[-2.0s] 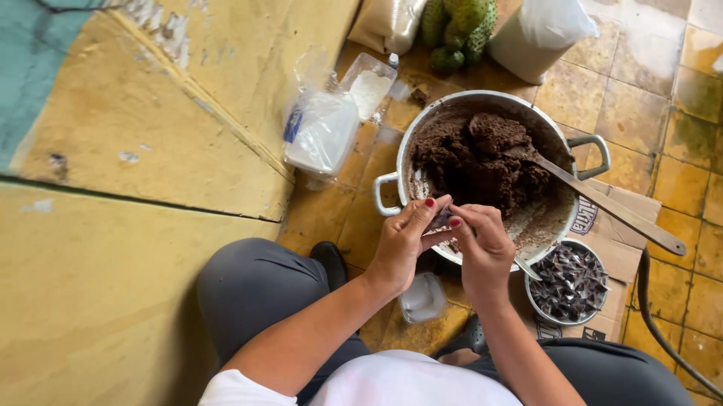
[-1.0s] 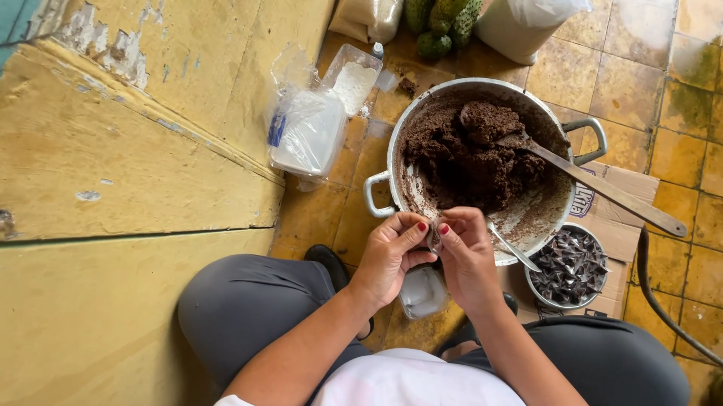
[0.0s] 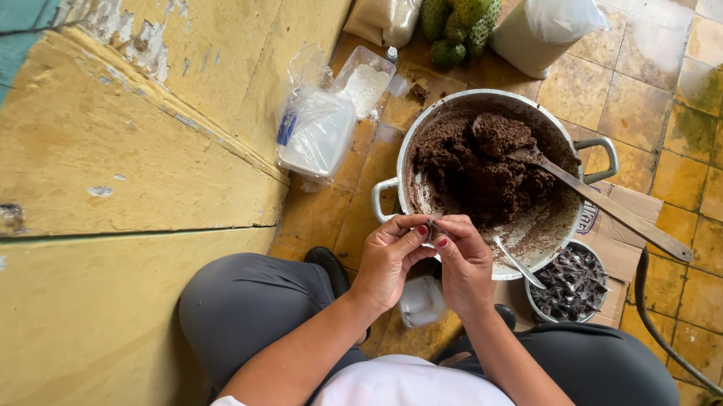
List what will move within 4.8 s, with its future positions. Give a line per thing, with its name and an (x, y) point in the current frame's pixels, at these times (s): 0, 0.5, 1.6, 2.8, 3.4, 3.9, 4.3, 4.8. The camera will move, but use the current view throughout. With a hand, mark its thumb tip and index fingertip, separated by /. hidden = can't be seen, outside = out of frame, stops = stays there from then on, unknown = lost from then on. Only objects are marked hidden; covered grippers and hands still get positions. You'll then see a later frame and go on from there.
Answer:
small plastic-wrapped brown sweet: (432, 232) (434, 232) (437, 240) (440, 237) (440, 240) stops
left hand: (425, 225)/(428, 217) (428, 229)/(432, 221) (432, 235)/(436, 227) (434, 236)/(435, 221) (434, 242)/(433, 233) (435, 245)/(434, 236) (433, 244)/(433, 235) (430, 240)/(434, 232)
right hand: (437, 236)/(436, 221) (438, 237)/(440, 223) (444, 238)/(442, 231) (455, 232)/(451, 226) (446, 243)/(445, 232) stops

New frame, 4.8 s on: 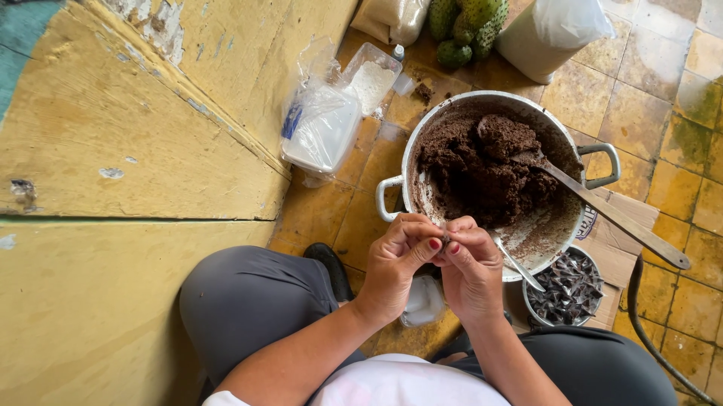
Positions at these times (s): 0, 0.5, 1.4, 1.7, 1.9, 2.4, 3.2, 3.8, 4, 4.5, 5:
small plastic-wrapped brown sweet: (445, 240) (447, 243) (447, 244) (445, 244) (445, 243) (442, 240) (451, 245) (610, 274) (599, 287) (554, 290) hidden
left hand: (438, 237)/(442, 230) (441, 243)/(444, 232) (446, 250)/(445, 241) (442, 249)/(443, 241) (441, 247)/(443, 241) (441, 245)/(442, 238) (449, 248)/(449, 232) (473, 262)/(483, 248) (503, 317)/(522, 316) (423, 295)/(415, 287) (407, 221)/(395, 192)
right hand: (451, 241)/(450, 235) (456, 242)/(453, 237) (454, 247)/(454, 241) (451, 247)/(449, 241) (451, 246)/(448, 241) (450, 244)/(447, 239) (461, 246)/(456, 233) (611, 281)/(625, 271) (608, 305)/(613, 292) (560, 286)/(569, 282) (574, 280)/(586, 264)

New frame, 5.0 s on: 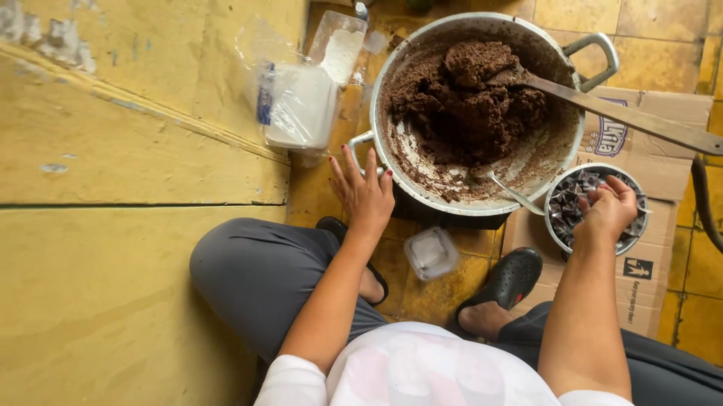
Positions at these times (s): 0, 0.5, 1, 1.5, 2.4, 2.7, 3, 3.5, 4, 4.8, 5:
left hand: (387, 174)/(371, 149) (394, 173)/(384, 148) (395, 172)/(376, 146) (389, 177)/(381, 177) (410, 191)/(401, 191) (416, 210)/(411, 209) (434, 242)/(431, 222) (438, 255)/(433, 241) (450, 233)/(451, 239) (439, 233)/(437, 238) (443, 242)/(448, 243)
right hand: (597, 199)/(608, 179) (595, 190)/(602, 177) (603, 202)/(609, 186) (503, 238)/(496, 233) (455, 246)/(460, 243) (453, 247)/(454, 251) (454, 250)/(451, 255) (462, 247)/(460, 242) (454, 237)/(455, 249) (450, 268)/(452, 267) (451, 267)/(455, 260)

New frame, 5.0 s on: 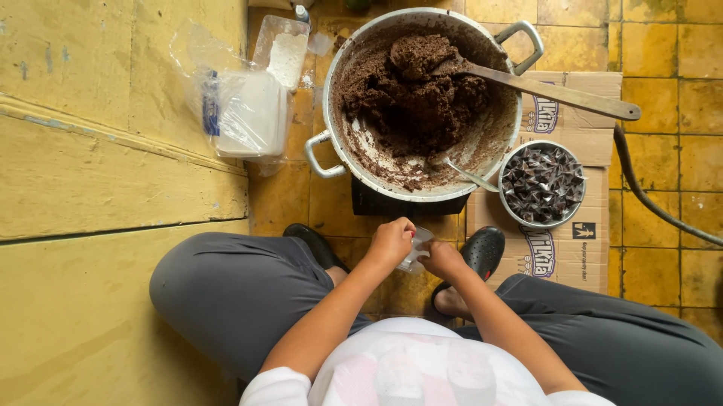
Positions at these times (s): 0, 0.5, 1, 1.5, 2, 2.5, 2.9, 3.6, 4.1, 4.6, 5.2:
small clear plastic wrapper: (419, 238) (351, 187) (308, 145) (312, 152) (305, 152) (297, 150) (307, 149) (321, 147) (346, 145) (361, 136) (354, 143)
metal spoon: (464, 174) (464, 174) (459, 164) (402, 130) (390, 122) (409, 139) (399, 152) (402, 164) (415, 150) (382, 154) (383, 157)
left hand: (409, 233)/(414, 233) (330, 180)/(351, 172) (300, 147)/(308, 124) (305, 152)/(314, 132) (298, 151)/(309, 131) (290, 150)/(300, 130) (300, 150)/(310, 129) (315, 152)/(324, 131) (340, 161)/(342, 134) (350, 157)/(345, 130) (354, 160)/(344, 132)
right hand: (419, 256)/(422, 249) (430, 241)/(417, 243) (473, 180)/(477, 170) (415, 141)/(409, 132) (405, 134)/(397, 126) (423, 145)/(414, 137) (417, 156)/(402, 149) (421, 175)/(408, 167) (435, 172)/(424, 157) (405, 176)/(392, 157) (400, 182)/(395, 162)

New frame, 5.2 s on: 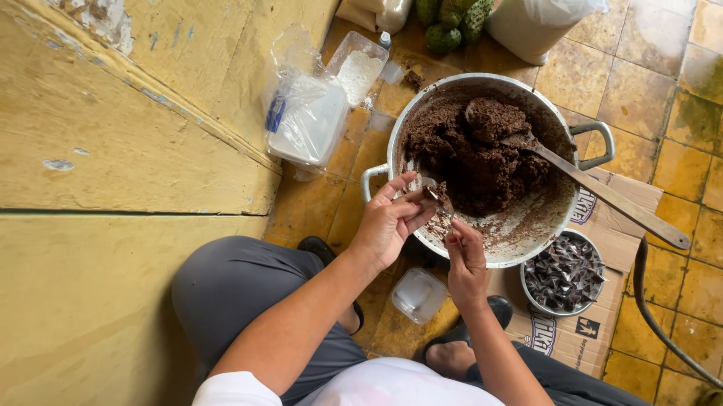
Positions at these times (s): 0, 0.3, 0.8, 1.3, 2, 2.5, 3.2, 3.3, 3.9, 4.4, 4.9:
small clear plastic wrapper: (423, 189) (422, 188) (418, 186) (436, 216) (439, 236) (441, 241) (452, 245) (451, 246) (456, 245) (460, 248) (456, 242)
metal spoon: (446, 212) (445, 212) (469, 212) (519, 246) stops
left hand: (418, 206)/(415, 175) (417, 203)/(413, 173) (404, 201)/(399, 168) (423, 230)/(417, 194) (430, 227)/(434, 225) (432, 234)/(437, 230) (453, 255)/(460, 224) (456, 258)/(462, 230) (459, 257)/(463, 236) (465, 258)/(470, 236) (456, 246)/(459, 230)
right hand: (452, 239)/(453, 219) (451, 240)/(454, 220) (478, 237)/(474, 221) (446, 233)/(444, 222) (451, 247)/(449, 231) (454, 251)/(449, 230) (468, 253)/(458, 233) (468, 253)/(461, 237) (470, 258)/(471, 239) (469, 259)/(475, 243) (467, 263)/(475, 252)

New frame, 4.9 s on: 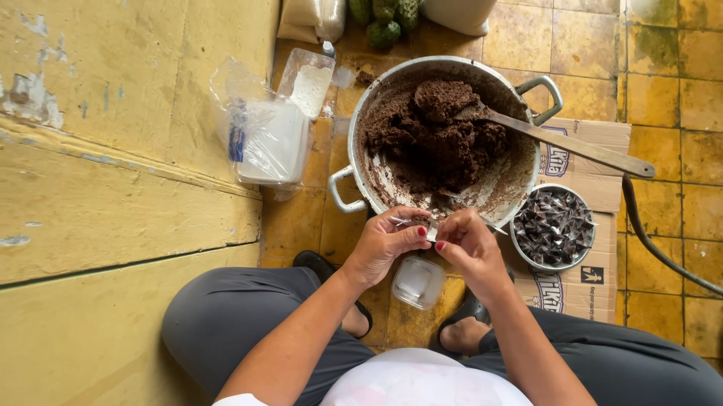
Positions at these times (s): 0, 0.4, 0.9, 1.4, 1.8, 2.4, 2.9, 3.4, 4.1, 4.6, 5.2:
small clear plastic wrapper: (425, 227) (420, 222) (431, 227) (436, 237) (438, 239) (437, 240) (432, 238) (420, 221) (425, 232) (426, 236) (421, 224)
left hand: (425, 230)/(427, 215) (420, 221)/(420, 209) (422, 225)/(424, 213) (428, 236)/(435, 225) (430, 239)/(439, 225) (431, 241)/(436, 227) (433, 237)/(435, 222) (416, 217)/(417, 206) (417, 224)/(421, 219) (420, 226)/(422, 225) (412, 218)/(415, 211)
right hand: (439, 244)/(443, 232) (431, 234)/(434, 232) (447, 228)/(447, 226) (446, 231)/(424, 203) (456, 236)/(414, 202) (453, 237)/(421, 203) (439, 232)/(427, 202) (421, 229)/(423, 215) (434, 224)/(428, 223) (436, 222)/(432, 228) (430, 231)/(425, 212)

